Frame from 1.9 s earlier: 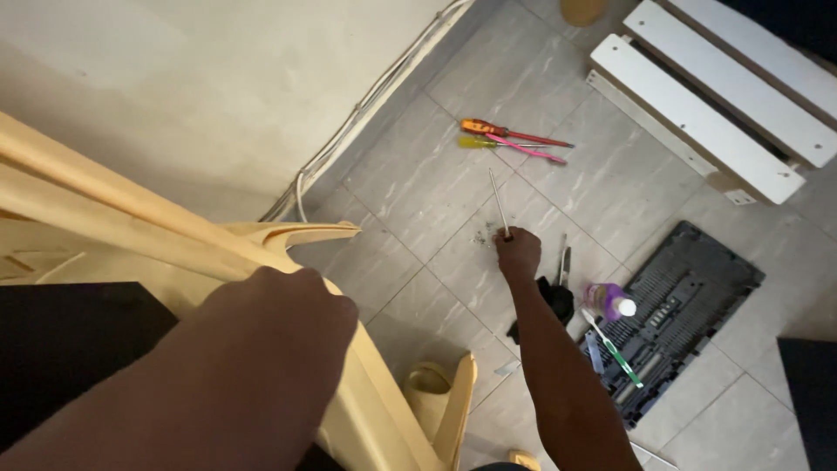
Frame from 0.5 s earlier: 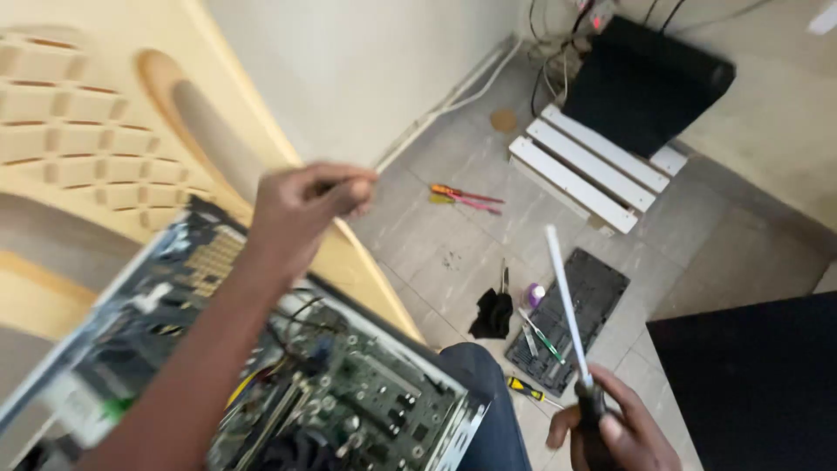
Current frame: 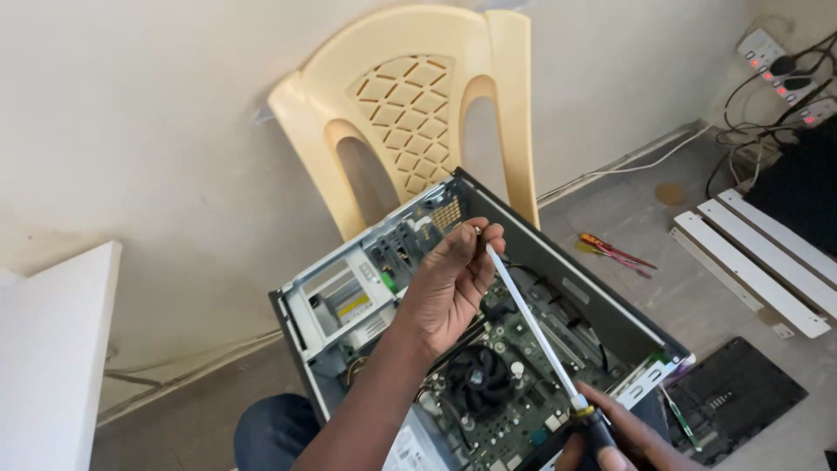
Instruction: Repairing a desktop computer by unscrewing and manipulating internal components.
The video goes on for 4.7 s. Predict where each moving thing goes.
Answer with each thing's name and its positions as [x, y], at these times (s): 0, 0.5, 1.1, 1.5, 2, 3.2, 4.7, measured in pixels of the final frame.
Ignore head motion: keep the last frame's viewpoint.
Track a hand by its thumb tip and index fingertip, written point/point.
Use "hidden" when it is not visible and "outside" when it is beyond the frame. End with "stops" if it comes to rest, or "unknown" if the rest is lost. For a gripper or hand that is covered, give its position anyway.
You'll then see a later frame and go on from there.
long screwdriver with black handle: [573, 395] [572, 409] [518, 320] [500, 241] [491, 232] [493, 226] [497, 225]
small silver screw: [477, 230] [477, 254] [459, 226] [449, 191] hidden hidden hidden
left hand: [467, 234]/[483, 226] [465, 257]/[483, 249] [454, 227]/[467, 225] [443, 193]/[454, 188] [447, 199]/[452, 189] [446, 194]/[453, 190] [446, 194]/[444, 182]
right hand: [610, 432]/[576, 389] [608, 470]/[577, 406] [523, 353]/[533, 332] [509, 260]/[515, 246] [502, 255]/[509, 237] [507, 248]/[512, 228] [505, 244]/[514, 228]

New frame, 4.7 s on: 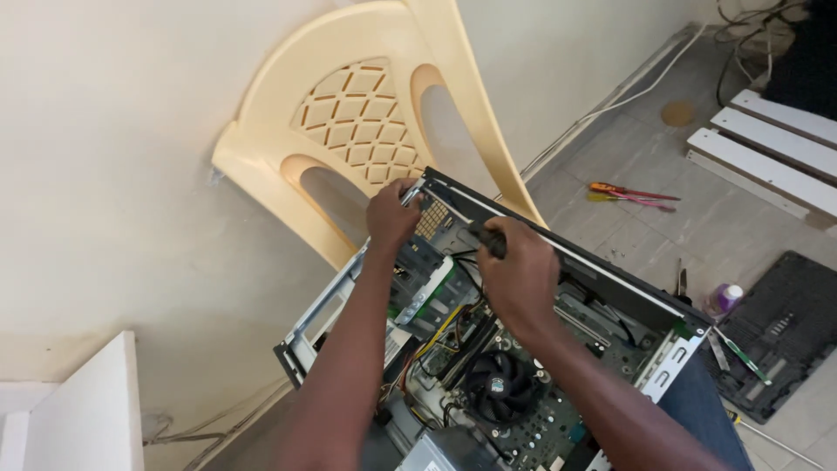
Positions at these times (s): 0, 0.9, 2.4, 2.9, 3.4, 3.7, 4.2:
long screwdriver with black handle: [469, 225] [472, 222] [475, 215] [479, 221] [473, 220] [478, 226] [492, 235]
left hand: [421, 196]/[417, 184] [422, 193]/[418, 186] [426, 192]/[423, 182] [421, 191]/[423, 182] [420, 190]/[421, 179] [420, 192]/[426, 176] [427, 199]/[441, 181]
right hand: [483, 243]/[488, 224] [502, 222]/[493, 235] [501, 226]/[509, 226] [498, 246]/[511, 221] [481, 222]/[482, 260] [496, 240]/[506, 241] [508, 250]/[513, 263]

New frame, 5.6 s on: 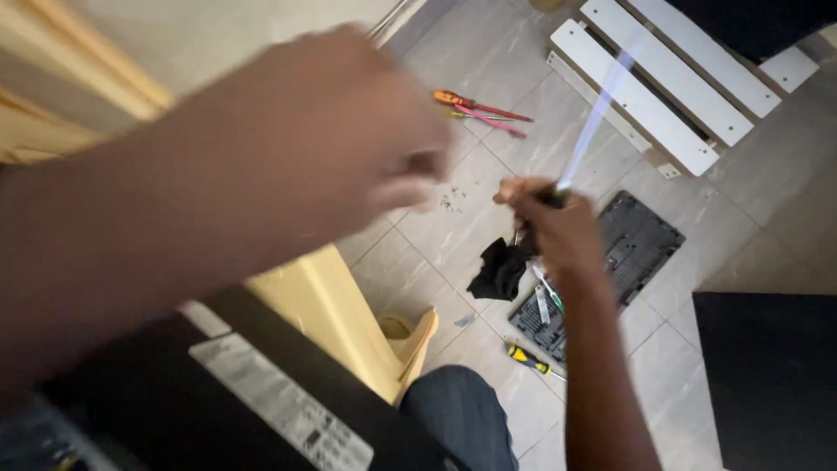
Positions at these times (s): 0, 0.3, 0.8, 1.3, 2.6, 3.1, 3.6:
long screwdriver with black handle: [564, 183] [501, 217] [485, 196] [467, 199] [464, 195] [462, 194] [480, 197]
left hand: [420, 196]/[392, 207] [280, 128]/[292, 111] [310, 140]/[298, 102] [313, 145]/[302, 107] unknown
right hand: [500, 196]/[506, 189] [480, 222]/[481, 222] [474, 204]/[472, 202] [460, 206]/[462, 203] [453, 204]/[456, 200] [452, 202]/[456, 195] [457, 194]/[459, 195]

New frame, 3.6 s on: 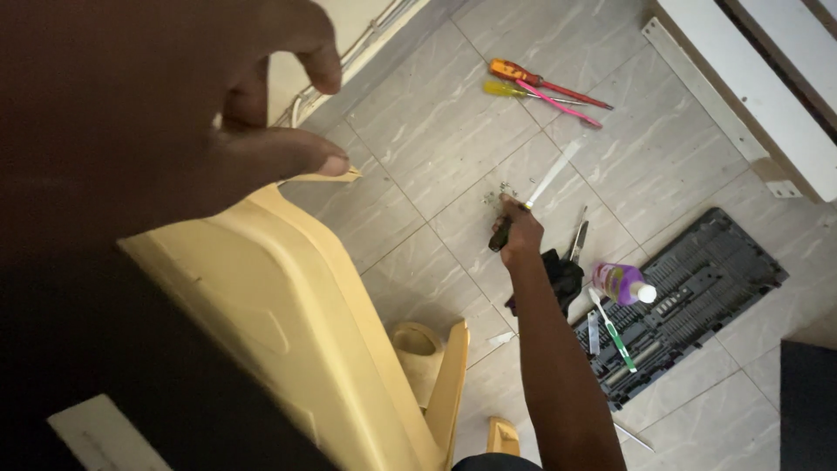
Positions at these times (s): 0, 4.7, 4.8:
long screwdriver with black handle: [528, 204] [558, 189] [558, 186]
right hand: [501, 198]/[503, 198] [527, 181]/[537, 202] [530, 177]/[543, 197]

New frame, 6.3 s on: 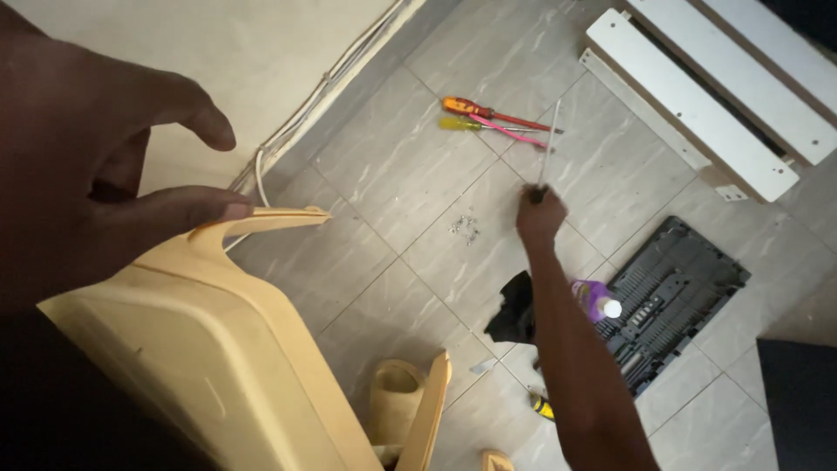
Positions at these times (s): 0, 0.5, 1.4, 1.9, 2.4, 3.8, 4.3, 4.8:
long screwdriver with black handle: [540, 184] [525, 156] [526, 210] [499, 190] [495, 183] hidden hidden hidden
left hand: [255, 214]/[211, 156] [231, 203]/[191, 157] unknown
right hand: [529, 185]/[531, 201] [532, 168]/[530, 168] [492, 210]/[492, 205] [484, 200]/[485, 198] [479, 196]/[477, 194] unknown

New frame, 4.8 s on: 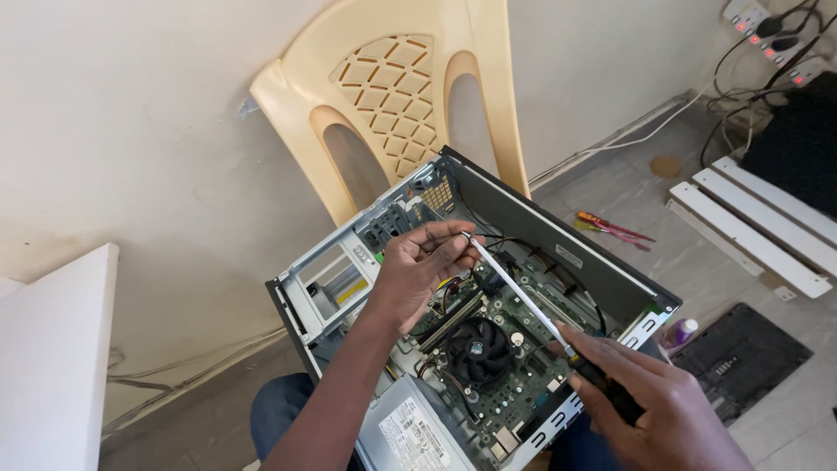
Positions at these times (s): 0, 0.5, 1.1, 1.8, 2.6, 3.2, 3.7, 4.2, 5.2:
long screwdriver with black handle: [565, 345] [562, 337] [502, 222] [484, 200] [491, 197] [491, 191] [490, 194] stops
small silver screw: [464, 234] [472, 237] [452, 178] [437, 170] hidden hidden hidden hidden hidden
left hand: [462, 244]/[471, 230] [466, 235]/[476, 232] [446, 176]/[456, 174] [440, 173]/[445, 166] [446, 173]/[444, 171] [439, 174]/[435, 162] [440, 169]/[439, 157] stops
right hand: [572, 385]/[560, 322] [571, 377]/[558, 315] [512, 247]/[522, 228] [500, 220]/[500, 198] [503, 213]/[506, 194] [497, 207]/[507, 194] [498, 211]/[502, 190] [498, 205]/[497, 217] [495, 201]/[492, 206]

